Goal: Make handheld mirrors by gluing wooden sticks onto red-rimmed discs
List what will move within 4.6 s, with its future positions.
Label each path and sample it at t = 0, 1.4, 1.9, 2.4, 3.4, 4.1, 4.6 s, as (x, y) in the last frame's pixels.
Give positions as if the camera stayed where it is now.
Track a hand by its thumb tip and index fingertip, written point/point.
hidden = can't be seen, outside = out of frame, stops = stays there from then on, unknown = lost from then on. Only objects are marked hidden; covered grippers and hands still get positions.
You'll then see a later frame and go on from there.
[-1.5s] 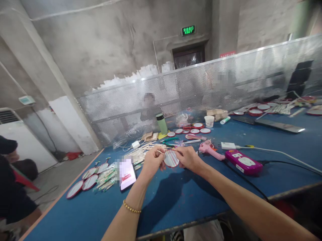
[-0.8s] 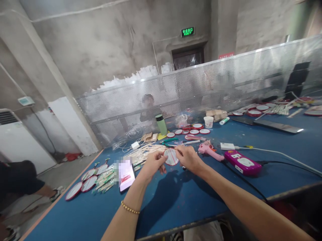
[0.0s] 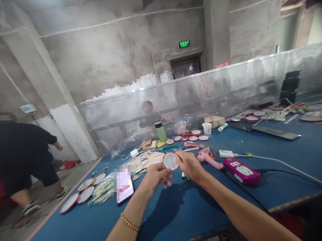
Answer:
left hand: (175, 169)/(170, 173) (169, 164)/(166, 166) (166, 165)/(166, 166) (165, 163)/(167, 166) (171, 162)/(168, 168) (172, 163)/(168, 167) (170, 165)/(169, 164)

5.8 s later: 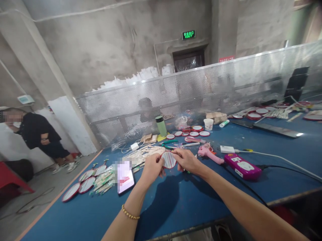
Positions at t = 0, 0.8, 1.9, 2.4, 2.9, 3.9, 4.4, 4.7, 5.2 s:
small red-rimmed mirror disc: (169, 160) (172, 162) (173, 164) (173, 164) (170, 165) (168, 170) stops
left hand: (167, 159)/(165, 164) (166, 162)/(166, 165) (166, 163)/(167, 167) (166, 163)/(167, 167) (166, 165)/(166, 167) (161, 168)/(161, 167) (156, 164)/(158, 165) (159, 164)/(160, 167) (160, 165)/(161, 168)
right hand: (172, 156)/(171, 158) (175, 155)/(172, 155) (176, 155)/(175, 161) (176, 155)/(174, 160) (188, 140)/(184, 141) (186, 127)/(183, 129) (170, 142)/(170, 141) (169, 147)/(170, 144) (169, 141)/(170, 140)

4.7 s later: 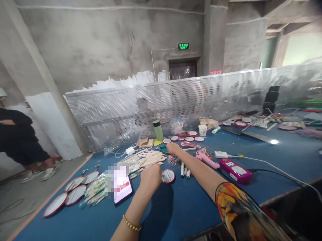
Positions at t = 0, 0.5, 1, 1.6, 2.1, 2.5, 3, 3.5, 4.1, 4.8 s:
flat wooden stick: hidden (166, 142) (169, 152) (173, 175) (175, 172) (174, 172) (175, 163) (166, 159) (169, 162) (171, 163)
left hand: (158, 169)/(159, 172) (160, 170)/(160, 173) (160, 161)/(163, 163) (173, 162)/(172, 164) (175, 163)/(175, 161) (173, 162)/(172, 162) (178, 167)/(178, 169) (170, 165)/(170, 164) (169, 168)/(171, 166) (169, 170)/(173, 168)
right hand: (167, 152)/(167, 148) (167, 145)/(168, 145) (167, 152)/(169, 155) (169, 172)/(173, 180) (170, 173)/(174, 177) (174, 166)/(175, 177) (178, 160)/(180, 165) (188, 159)/(187, 163) (184, 165)/(183, 168) (186, 153)/(186, 156)

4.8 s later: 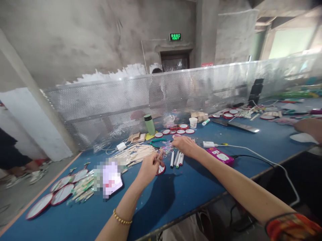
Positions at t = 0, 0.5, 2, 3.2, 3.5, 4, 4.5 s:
flat wooden stick: (159, 155) (160, 157) (171, 171) (173, 190) (171, 194) stops
white marker with red end: hidden (178, 143) (182, 147) (186, 171) (193, 188) (190, 190) (194, 192)
left hand: (158, 162)/(162, 161) (161, 163)/(163, 161) (176, 165)/(174, 165) (177, 178)/(174, 178) (176, 182)/(172, 180) (176, 184)/(173, 178) (178, 185)/(175, 181)
right hand: (175, 145)/(175, 148) (180, 143)/(179, 146) (182, 146)/(177, 144) (171, 163)/(174, 168) (176, 175)/(177, 178) (171, 174)/(173, 178) (174, 175)/(173, 177)

